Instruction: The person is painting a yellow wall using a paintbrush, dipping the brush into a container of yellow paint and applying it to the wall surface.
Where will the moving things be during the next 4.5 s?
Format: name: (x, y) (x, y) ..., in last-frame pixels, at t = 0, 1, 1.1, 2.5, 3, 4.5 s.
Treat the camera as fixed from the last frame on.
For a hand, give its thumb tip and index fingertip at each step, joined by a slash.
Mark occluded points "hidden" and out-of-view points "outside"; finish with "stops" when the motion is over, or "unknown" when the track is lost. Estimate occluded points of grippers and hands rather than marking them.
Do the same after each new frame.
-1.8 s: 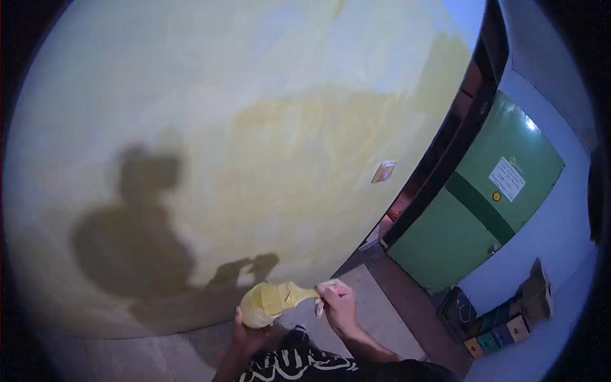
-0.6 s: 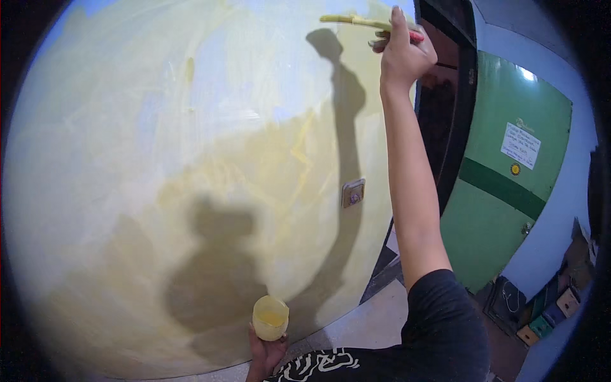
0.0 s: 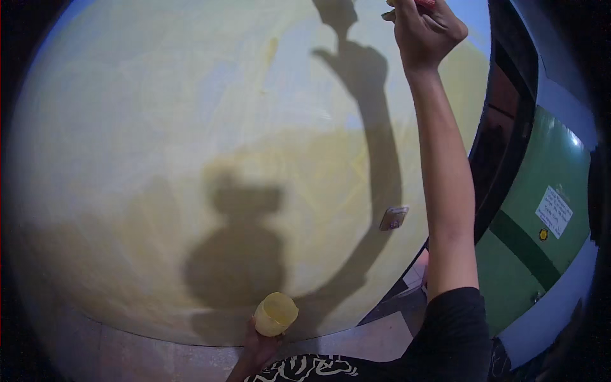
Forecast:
yellow paintbrush with red tip: (416, 3) (354, 13) (350, 19) (371, 37) (381, 119) (399, 80)
small plastic container of yellow paint: (275, 314) (282, 312) (282, 312) (260, 313) stops
left hand: (247, 316)/(274, 311) (254, 311)/(279, 310) (254, 312)/(280, 311) (230, 310)/(259, 311) (230, 303)/(260, 309) (231, 304)/(259, 307)
right hand: outside (355, 25)/(363, 16) (356, 36)/(359, 25) (375, 59)/(371, 35) (395, 142)/(387, 114) (403, 103)/(402, 83)

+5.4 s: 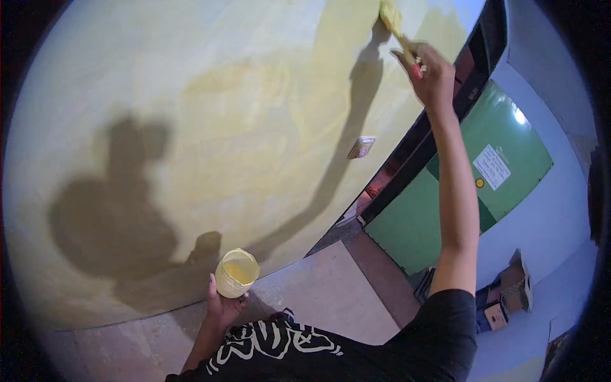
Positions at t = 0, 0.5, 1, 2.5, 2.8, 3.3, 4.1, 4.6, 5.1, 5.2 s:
yellow paintbrush with red tip: (402, 40) (380, 109) (382, 55) (340, 120) (364, 81) (338, 134) (297, 144) (244, 222) (231, 245) (230, 256)
small plastic container of yellow paint: (236, 273) (238, 272) (240, 270) (248, 270) (249, 271) (251, 272) (239, 267) (231, 265) (231, 268) (235, 272)
left hand: (207, 273)/(235, 270) (210, 272)/(239, 271) (214, 270)/(241, 268) (224, 268)/(249, 266) (225, 271)/(249, 268) (227, 271)/(252, 269) (210, 265)/(236, 265) (202, 269)/(227, 262) stops
right hand: (399, 54)/(405, 39) (384, 126)/(386, 108) (383, 72)/(390, 59) (351, 144)/(353, 129) (357, 95)/(366, 80) (348, 154)/(347, 138) (303, 160)/(308, 146) (249, 224)/(248, 216) (233, 251)/(234, 243) (234, 263)/(234, 248)

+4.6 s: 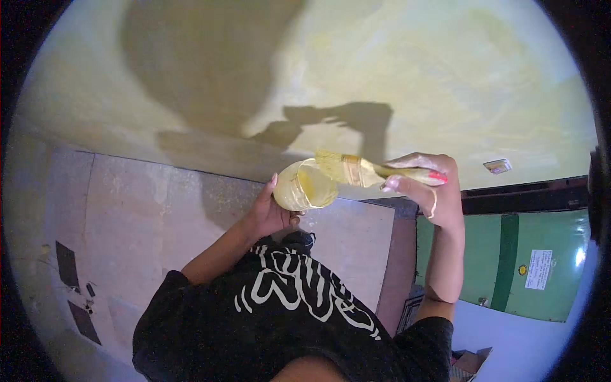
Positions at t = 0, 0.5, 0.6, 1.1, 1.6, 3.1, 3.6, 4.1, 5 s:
yellow paintbrush with red tip: (379, 172) (343, 183) (329, 192) (328, 193) (300, 178) (248, 186) (243, 188) (240, 186) (245, 171)
small plastic container of yellow paint: (305, 186) (303, 189) (303, 196) (304, 193) (293, 180) (250, 190) (246, 191) (242, 190) (248, 177)
left hand: (269, 173)/(302, 180) (274, 173)/(303, 181) (275, 176)/(304, 184) (274, 175)/(306, 184) (258, 176)/(291, 171) (234, 193)/(260, 183) (230, 195)/(254, 180) (230, 195)/(254, 183) (233, 179)/(258, 169)
right hand: (386, 180)/(386, 166) (343, 193)/(345, 182) (330, 204)/(338, 185) (339, 197)/(348, 162) (351, 184)/(353, 182) unknown

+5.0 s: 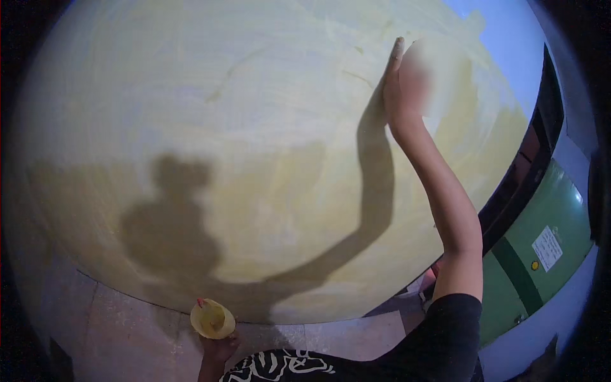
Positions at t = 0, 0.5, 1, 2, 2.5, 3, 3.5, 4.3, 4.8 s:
yellow paintbrush with red tip: (209, 315) (213, 318) (197, 317) (185, 322) (196, 324) (233, 320) (310, 312) (370, 312) (387, 297)
small plastic container of yellow paint: (213, 320) (215, 323) (206, 324) (193, 328) (203, 333) (241, 328) (311, 321) (341, 327) (346, 318)
left hand: (199, 322)/(222, 313) (201, 320)/(227, 313) (196, 324)/(220, 315) (184, 325)/(209, 315) (195, 329)/(218, 319) (232, 325)/(256, 314) (297, 316)/(307, 306) (317, 314)/(336, 315) (323, 307)/(342, 309)
right hand: (401, 69)/(402, 40) (394, 116)/(389, 82) (427, 150)/(376, 143) (386, 89)/(372, 75) (356, 172)/(393, 143) (364, 257)/(369, 240) (364, 285)/(359, 271) (377, 313)/(379, 302) (396, 301)/(400, 293)

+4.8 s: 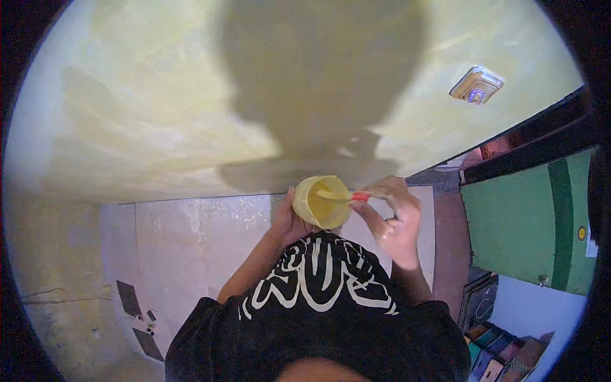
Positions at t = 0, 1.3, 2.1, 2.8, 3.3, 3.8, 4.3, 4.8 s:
yellow paintbrush with red tip: (339, 197) (332, 217) (345, 215) (292, 232) (300, 235) (310, 231) (306, 230) (294, 232)
small plastic container of yellow paint: (321, 202) (311, 209) (312, 208) (290, 215) (290, 229) (295, 237) (294, 237) (289, 232)
left hand: (289, 186)/(321, 187) (274, 190)/(308, 184) (275, 193)/(307, 188) (266, 193)/(295, 191) (266, 206)/(293, 204) (283, 223)/(299, 217) (273, 217)/(296, 216) (267, 214)/(292, 210)
right hand: (356, 206)/(361, 195) (358, 227)/(365, 216) (377, 209)/(378, 201) (311, 245)/(309, 230) (316, 231)/(315, 226) (325, 217)/(320, 216) (320, 214)/(315, 216) (309, 230)/(307, 223)

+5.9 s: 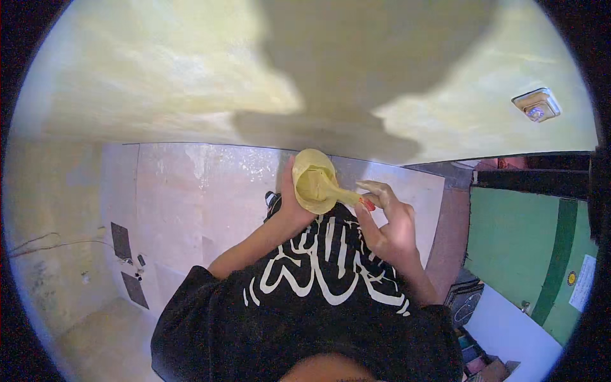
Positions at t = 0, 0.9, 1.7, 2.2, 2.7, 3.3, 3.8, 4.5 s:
yellow paintbrush with red tip: (340, 194) (342, 200) (340, 195) (338, 190) (346, 187) (372, 184) (368, 182) (368, 207)
small plastic container of yellow paint: (315, 181) (316, 198) (315, 199) (314, 193) (316, 188) (328, 180) (321, 169) (327, 170)
left hand: (289, 158)/(320, 158) (296, 171)/(324, 174) (296, 175)/(320, 179) (297, 176)/(325, 173) (284, 162)/(322, 163) (298, 158)/(333, 161) (294, 154)/(327, 154) (301, 153)/(332, 161)
right hand: (359, 206)/(360, 192) (367, 197)/(360, 194) (363, 187)/(354, 184) (366, 184)/(360, 183) (377, 182)/(370, 170) (417, 184)/(406, 177) (397, 197)/(395, 186) (382, 215)/(389, 205)

